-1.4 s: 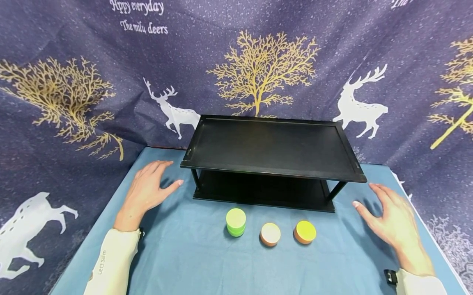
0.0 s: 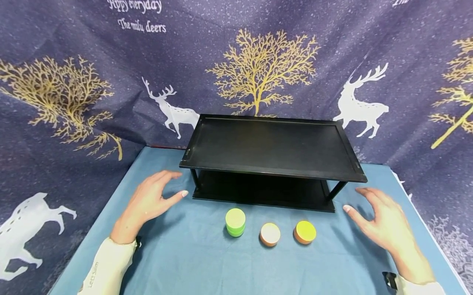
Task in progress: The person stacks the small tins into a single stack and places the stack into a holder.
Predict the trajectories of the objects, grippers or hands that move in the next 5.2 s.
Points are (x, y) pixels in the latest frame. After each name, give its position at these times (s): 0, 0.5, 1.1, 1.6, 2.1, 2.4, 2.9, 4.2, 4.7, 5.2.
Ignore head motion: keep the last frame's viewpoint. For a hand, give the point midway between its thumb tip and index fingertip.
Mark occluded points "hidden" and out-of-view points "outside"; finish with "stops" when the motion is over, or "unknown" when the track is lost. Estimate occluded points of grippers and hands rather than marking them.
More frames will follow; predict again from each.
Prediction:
left hand: (182, 184) (193, 192) (208, 196) (223, 203) (231, 207) (233, 213) (234, 220) (235, 226) stops
right hand: (352, 199) (345, 203) (337, 204) (326, 207) (319, 208) (314, 212) (309, 218) (302, 237) stops

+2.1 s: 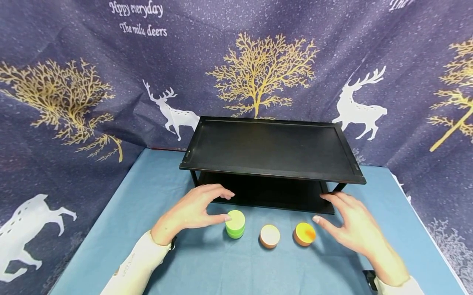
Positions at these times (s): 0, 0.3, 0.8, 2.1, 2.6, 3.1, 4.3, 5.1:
left hand: (231, 209) (233, 214) (234, 221) (235, 228) stops
right hand: (318, 210) (314, 214) (308, 220) (302, 239) (302, 239) (301, 239) (301, 237) (300, 232)

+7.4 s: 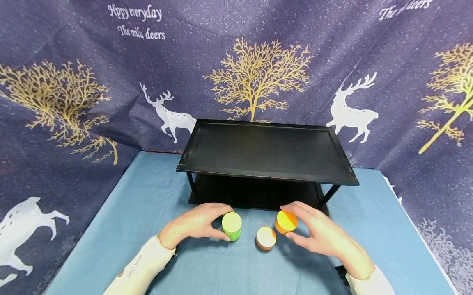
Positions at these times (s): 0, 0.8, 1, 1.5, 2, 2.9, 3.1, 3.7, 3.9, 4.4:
orange tin with yellow lid: (286, 222) (278, 220) (277, 220) (274, 220) (270, 220) (262, 221) (259, 221) (255, 221) (254, 220) (250, 220)
right hand: (283, 224) (276, 223) (274, 223) (271, 223) (267, 223) (258, 223) (256, 223) (252, 223) (250, 223) (245, 224)

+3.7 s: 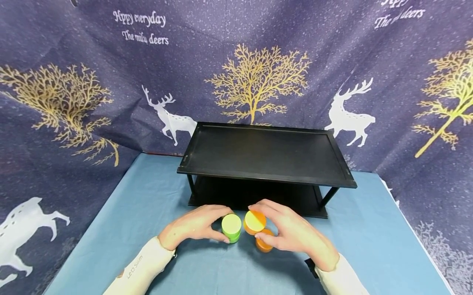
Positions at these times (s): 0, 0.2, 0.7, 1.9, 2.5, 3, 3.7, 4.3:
orange tin with yellow lid: (255, 222) (254, 221) (249, 221) (236, 218) (233, 220) stops
right hand: (252, 224) (250, 224) (245, 225) (233, 221) stops

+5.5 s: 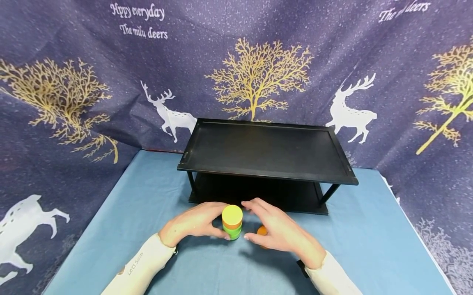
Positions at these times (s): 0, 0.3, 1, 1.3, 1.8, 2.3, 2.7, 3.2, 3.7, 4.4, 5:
orange tin with pale lid: (263, 232) (263, 232) (263, 232) (263, 232) (263, 232) (262, 237) (261, 235) (261, 230) (260, 227) (257, 223) (257, 221)
right hand: (242, 222) (244, 225) (252, 236) (257, 239) (261, 241) (262, 242) (262, 240) (262, 236) (261, 233) (260, 227) (259, 224)

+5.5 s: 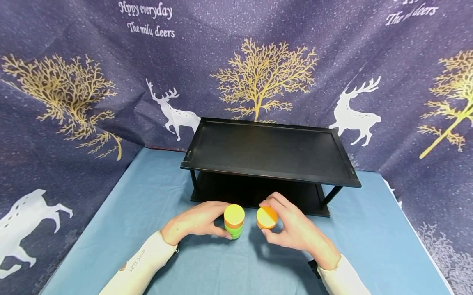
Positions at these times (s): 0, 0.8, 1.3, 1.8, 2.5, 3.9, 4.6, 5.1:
orange tin with pale lid: (267, 218) (265, 213) (264, 210) (262, 209) (261, 207) (253, 205) (248, 204) (245, 203)
right hand: (260, 221) (259, 215) (258, 212) (256, 210) (254, 208) (247, 206) (242, 206) (238, 205)

